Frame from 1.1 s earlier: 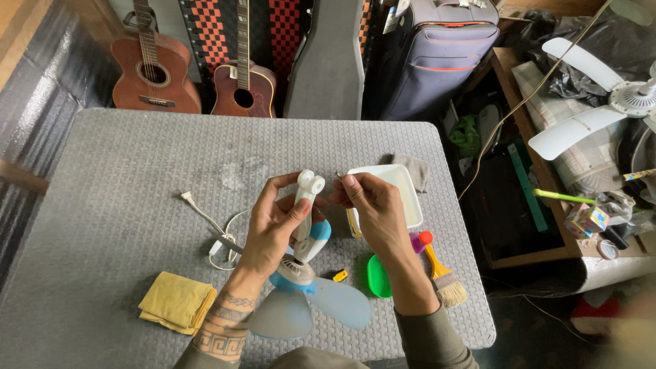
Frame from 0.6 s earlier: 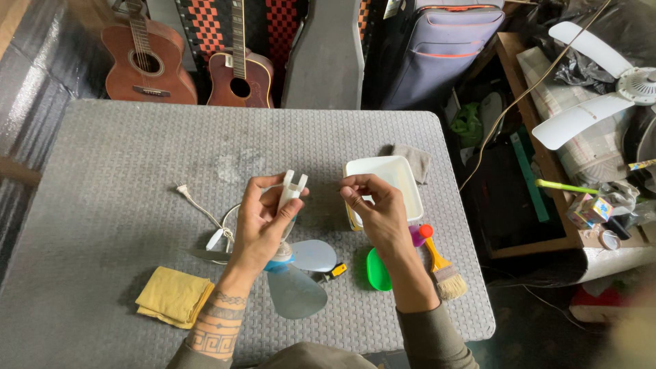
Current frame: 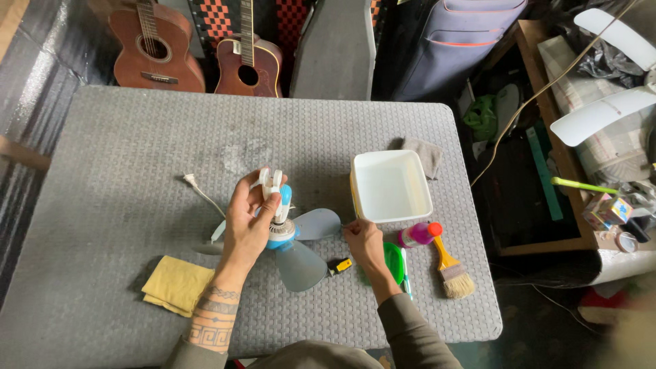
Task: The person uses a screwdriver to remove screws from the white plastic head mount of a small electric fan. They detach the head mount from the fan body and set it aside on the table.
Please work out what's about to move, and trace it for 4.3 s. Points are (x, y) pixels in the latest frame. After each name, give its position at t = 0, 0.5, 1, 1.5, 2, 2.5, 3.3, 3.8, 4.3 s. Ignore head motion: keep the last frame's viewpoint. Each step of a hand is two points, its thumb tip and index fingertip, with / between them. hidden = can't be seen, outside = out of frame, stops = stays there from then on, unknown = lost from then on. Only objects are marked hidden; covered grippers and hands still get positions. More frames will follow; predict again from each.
small white and blue electric fan: (280, 231) (276, 219) (279, 211) (281, 202) (274, 188) (285, 172) (305, 166) (305, 188) (315, 174)
left hand: (276, 193)/(268, 170) (267, 193)/(259, 173) (271, 193)/(261, 175) (272, 187)/(260, 170) (280, 188)/(268, 173) (293, 199)/(274, 198) (304, 215)/(289, 209) (287, 212)/(281, 210) (296, 164)/(295, 171)
right hand: (346, 230)/(349, 227) (350, 237)/(353, 237) (346, 238)/(349, 237) (341, 219)/(332, 204) (340, 211)/(337, 211) (319, 201)/(305, 219) (308, 211)/(311, 219) (309, 220)/(309, 208) (345, 174)/(343, 169)

